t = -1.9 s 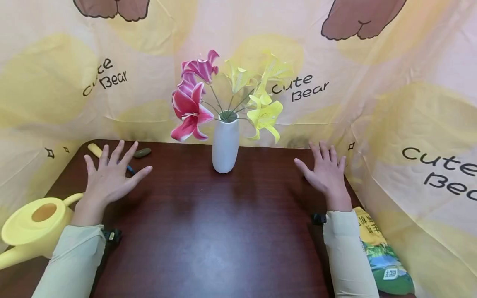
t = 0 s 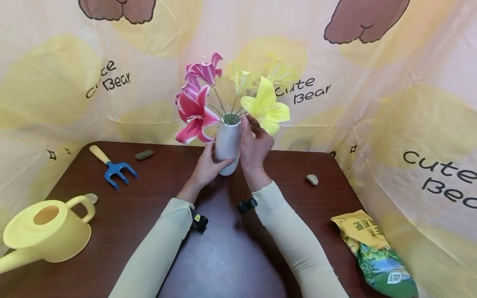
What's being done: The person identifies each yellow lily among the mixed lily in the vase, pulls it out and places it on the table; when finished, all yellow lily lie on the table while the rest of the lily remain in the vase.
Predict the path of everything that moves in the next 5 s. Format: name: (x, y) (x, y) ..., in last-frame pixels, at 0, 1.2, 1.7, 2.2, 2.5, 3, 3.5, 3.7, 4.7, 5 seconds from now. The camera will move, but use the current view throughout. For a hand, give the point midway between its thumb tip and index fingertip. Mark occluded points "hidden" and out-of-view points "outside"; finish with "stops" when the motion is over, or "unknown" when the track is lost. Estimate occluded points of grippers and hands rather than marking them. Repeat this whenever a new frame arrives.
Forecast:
yellow lily: (264, 108) (294, 129) (264, 147) stops
yellow lily: (267, 105) (267, 105) (267, 105) (267, 105) (267, 105) (267, 105) (267, 105) (267, 105) (274, 99) (292, 84)
right hand: (250, 114) (285, 146) (269, 164) (267, 165) (267, 166) (261, 149) (252, 126) (250, 118) (257, 106) (269, 96)

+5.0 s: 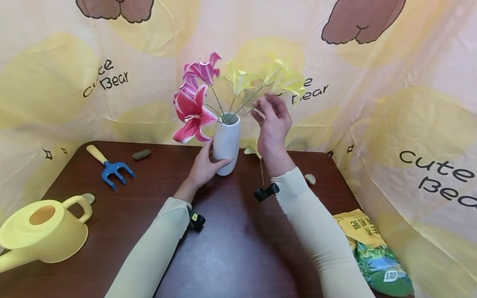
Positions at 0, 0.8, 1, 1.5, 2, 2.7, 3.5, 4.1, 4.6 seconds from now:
yellow lily: (289, 84) (316, 106) (305, 122) (289, 145) (281, 151) stops
right hand: (267, 96) (305, 121) (299, 138) (290, 161) (285, 166) (288, 161) (259, 109) (250, 103) (251, 101)

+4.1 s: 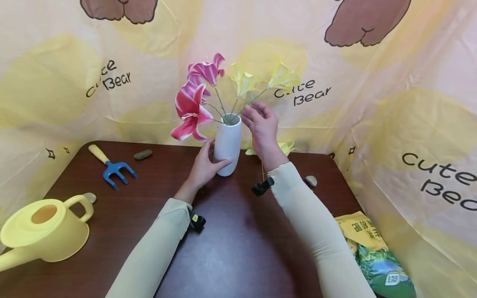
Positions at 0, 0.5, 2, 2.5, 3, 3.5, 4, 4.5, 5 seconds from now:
yellow lily: (282, 78) (282, 78) (324, 102) (312, 141) (303, 150) (304, 150) (304, 151) stops
right hand: (253, 104) (254, 102) (318, 132) (316, 165) (312, 173) (312, 174) (310, 175) (312, 174) (295, 138)

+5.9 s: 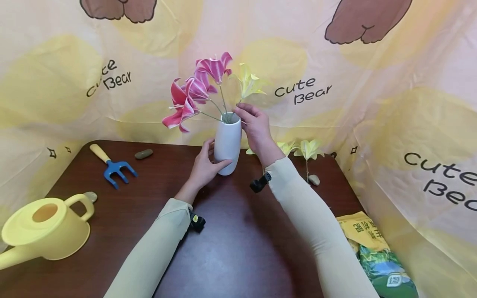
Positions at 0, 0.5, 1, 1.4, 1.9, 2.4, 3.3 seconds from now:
yellow lily: (249, 85) (253, 72) (277, 32) (306, 55) (335, 113) (339, 140) (322, 153)
right hand: (239, 106) (243, 95) (264, 64) (295, 84) (336, 132) (343, 157) (327, 168)

